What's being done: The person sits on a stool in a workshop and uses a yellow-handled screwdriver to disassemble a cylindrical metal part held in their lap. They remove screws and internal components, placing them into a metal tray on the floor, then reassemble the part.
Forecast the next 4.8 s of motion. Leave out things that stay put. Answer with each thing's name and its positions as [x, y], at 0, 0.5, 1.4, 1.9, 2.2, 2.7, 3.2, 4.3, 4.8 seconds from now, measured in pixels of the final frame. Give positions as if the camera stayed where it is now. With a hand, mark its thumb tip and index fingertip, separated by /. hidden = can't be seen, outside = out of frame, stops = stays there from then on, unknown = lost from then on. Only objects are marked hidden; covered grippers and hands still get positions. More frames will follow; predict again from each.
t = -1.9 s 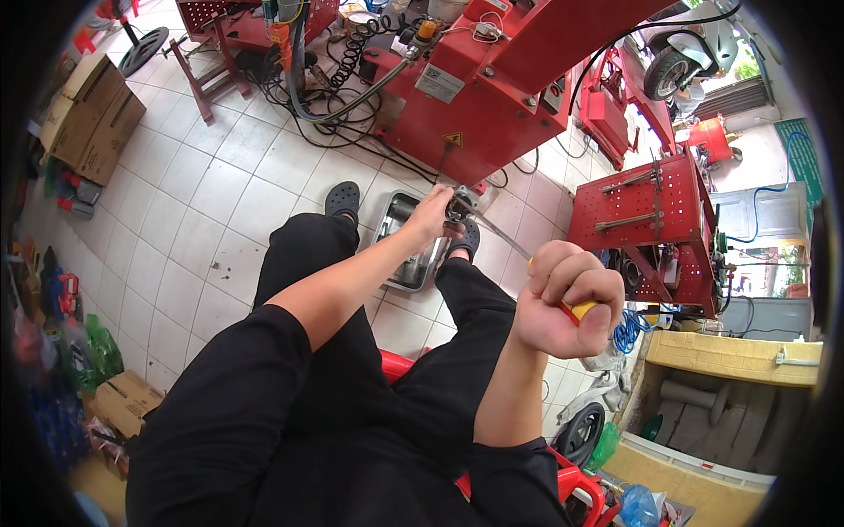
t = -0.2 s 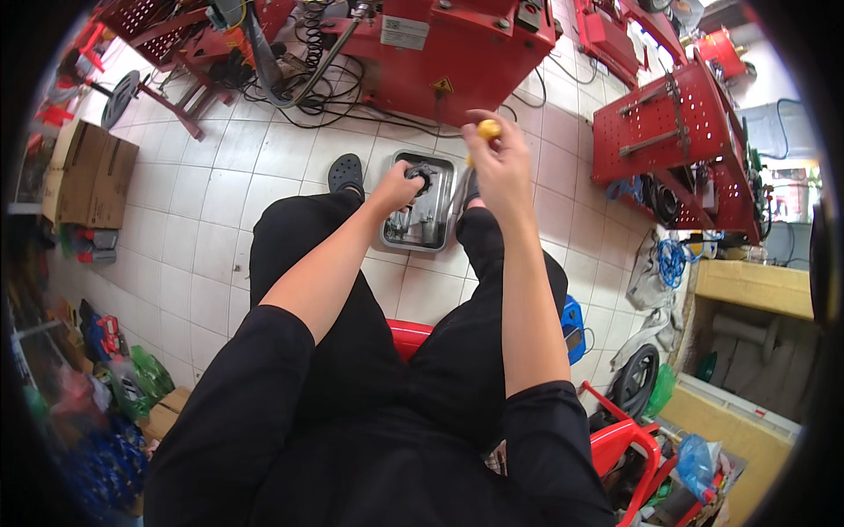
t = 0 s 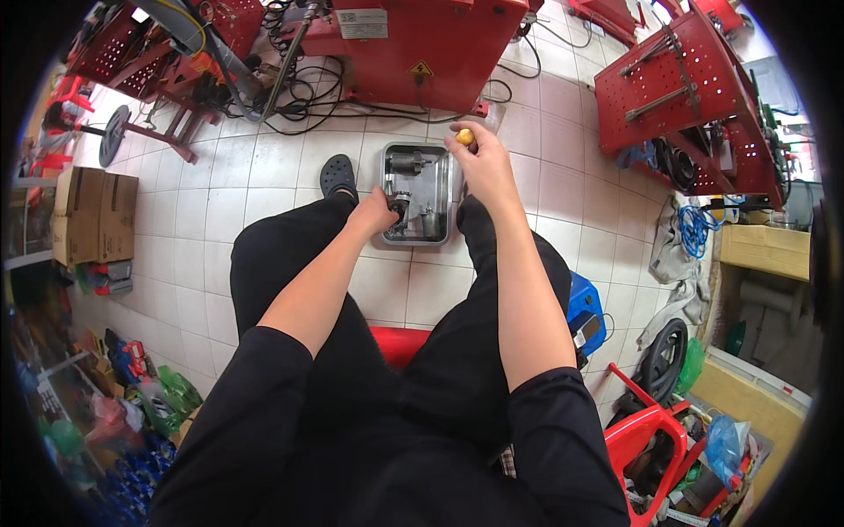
yellow-handled screwdriver: [464, 138] [492, 134] [493, 127] [461, 166] [457, 172] [445, 186] [446, 196] [448, 186] [462, 160]
small dark metal motor part: [397, 207] [424, 213] [430, 206] stops
left hand: [395, 213]/[384, 200] [430, 213]/[420, 202] [437, 220]/[428, 210] [425, 225]/[416, 221] [416, 238]/[414, 239] [411, 278]/[397, 263] [427, 276]/[398, 270] [396, 502]/[420, 464] [370, 176]/[355, 182]
right hand: [448, 140]/[456, 131] [478, 131]/[482, 129] [493, 124]/[497, 124] [463, 165]/[470, 160] [458, 171]/[465, 165] [444, 187]/[451, 179] [452, 195]/[459, 196] [451, 177]/[453, 176] [460, 156]/[474, 159]

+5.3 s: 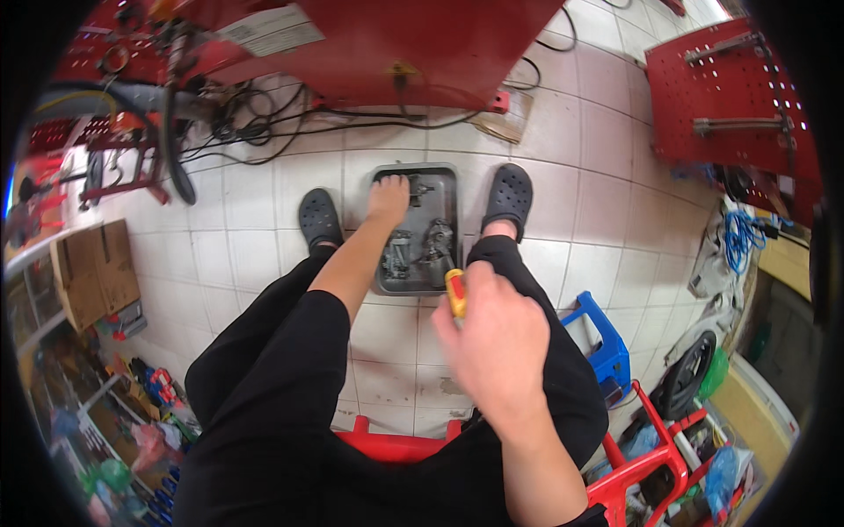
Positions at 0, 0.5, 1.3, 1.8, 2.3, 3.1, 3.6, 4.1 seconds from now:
yellow-handled screwdriver: [455, 287] [465, 304] outside [380, 480] [358, 352] [331, 369] [341, 357] [352, 334]
cylindrical metal starter motor: [413, 192] [403, 189] [271, 372] [244, 288] [278, 250] [230, 248] [230, 245] [239, 236]
left hand: [399, 198]/[400, 185] [407, 211]/[402, 193] [204, 357]/[278, 368] [178, 279]/[249, 269] [212, 223]/[288, 237] [173, 239]/[236, 221] [165, 239]/[241, 213] [176, 230]/[247, 204]
right hand: [452, 307]/[474, 295] [465, 302]/[483, 297] outside [385, 501]/[397, 470] [338, 353]/[336, 353] [333, 377]/[342, 393] [343, 368]/[349, 382] [355, 356]/[370, 349]

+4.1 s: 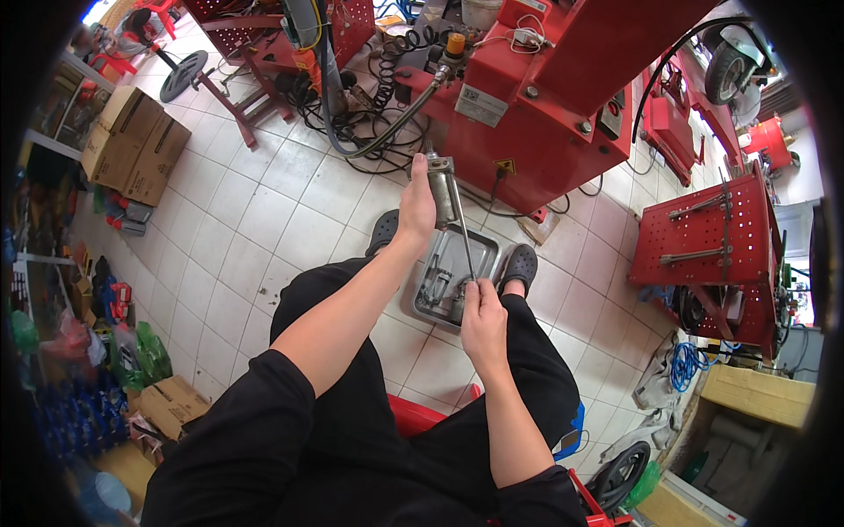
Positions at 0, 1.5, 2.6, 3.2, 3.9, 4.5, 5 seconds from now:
yellow-handled screwdriver: [472, 274] [501, 316] [511, 288] [505, 296] [513, 302] [473, 317] [462, 296]
cylindrical metal starter motor: [440, 188] [454, 225] [416, 192] [419, 196] [426, 199] [430, 193] [446, 190]
left hand: [416, 157]/[447, 178] [424, 196]/[460, 219] [376, 184]/[425, 178] [380, 186]/[428, 186] [388, 184]/[435, 188] [394, 170]/[442, 186] [419, 157]/[456, 181]
right hand: [473, 285]/[471, 293] [493, 341]/[508, 352] [560, 336]/[562, 308] [534, 326]/[543, 330] [539, 335]/[559, 321] [478, 299]/[462, 317] [466, 292]/[452, 297]

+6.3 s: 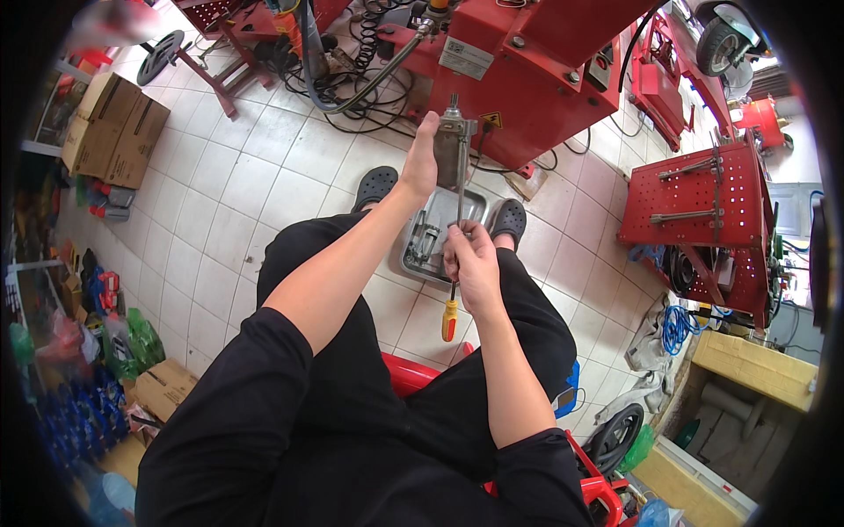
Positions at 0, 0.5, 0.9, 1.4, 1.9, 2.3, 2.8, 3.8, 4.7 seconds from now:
yellow-handled screwdriver: [458, 253] [458, 252] [458, 252] [459, 253] [461, 254] [461, 254] [497, 261] stops
cylindrical metal starter motor: [451, 150] [453, 152] [457, 157] [460, 163] [462, 167] [461, 168] [476, 198] [477, 210] [479, 213]
left hand: [423, 112]/[467, 132] [428, 116]/[471, 138] [434, 121]/[472, 143] [459, 141]/[474, 154] [459, 141]/[476, 159] [458, 141]/[475, 162] [469, 167]/[472, 198] [482, 187]/[473, 204] [479, 181]/[476, 217]
right hand: [452, 230]/[447, 231] [455, 227]/[451, 231] [455, 226]/[450, 229] [458, 225]/[453, 228] [467, 222]/[454, 229] [458, 224]/[461, 231] [504, 208]/[499, 205] [494, 212]/[491, 217] [495, 212]/[494, 215]

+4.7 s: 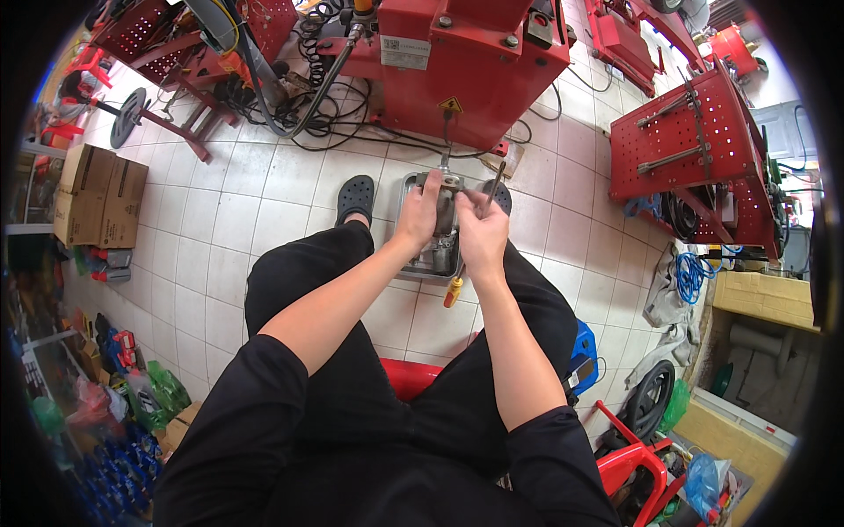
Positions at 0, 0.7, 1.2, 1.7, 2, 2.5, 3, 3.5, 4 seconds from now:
yellow-handled screwdriver: [473, 242] [468, 245] [469, 243] [467, 241] [471, 242] [477, 257] [445, 267] [433, 241] [444, 228]
cylindrical metal starter motor: [444, 202] [443, 201] [443, 202] [442, 200] [443, 201] [396, 150] [378, 156] [355, 148] [370, 154]
left hand: [434, 169]/[445, 206] [432, 173]/[436, 203] [433, 175]/[436, 204] [428, 169]/[444, 202] [430, 172]/[443, 202] [356, 121]/[406, 143] [333, 136]/[391, 144] [307, 134]/[370, 142] [325, 143]/[387, 145]
right hand: [458, 197]/[459, 199] [459, 196]/[457, 199] [452, 198]/[457, 203] [457, 198]/[457, 198] [452, 201]/[454, 206] [468, 205]/[467, 207] [443, 213]/[444, 217] [430, 197]/[434, 201] [434, 175]/[430, 185]

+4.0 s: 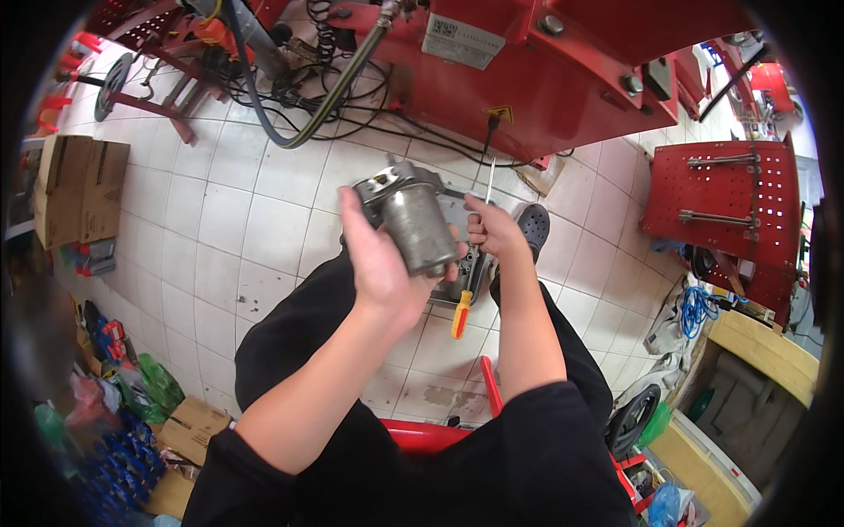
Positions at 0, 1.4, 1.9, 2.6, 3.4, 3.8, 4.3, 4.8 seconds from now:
yellow-handled screwdriver: [475, 263] [460, 337] [455, 339] [447, 344] [448, 353] [455, 474] outside [419, 506]
cylindrical metal starter motor: [411, 217] [418, 186] [416, 186] [416, 184] [437, 204] [476, 309] outside [375, 461]
left hand: [341, 191]/[436, 203] [350, 156]/[430, 165] [349, 157]/[428, 169] [355, 158]/[427, 171] [391, 167]/[445, 187] [366, 262]/[498, 274] outside [281, 468]/[320, 431]
right hand: [471, 198]/[464, 207] [463, 342]/[455, 369] [459, 346]/[454, 371] [456, 347]/[453, 378] [446, 339]/[430, 343] [467, 463]/[441, 468] outside [421, 509]/[408, 500]

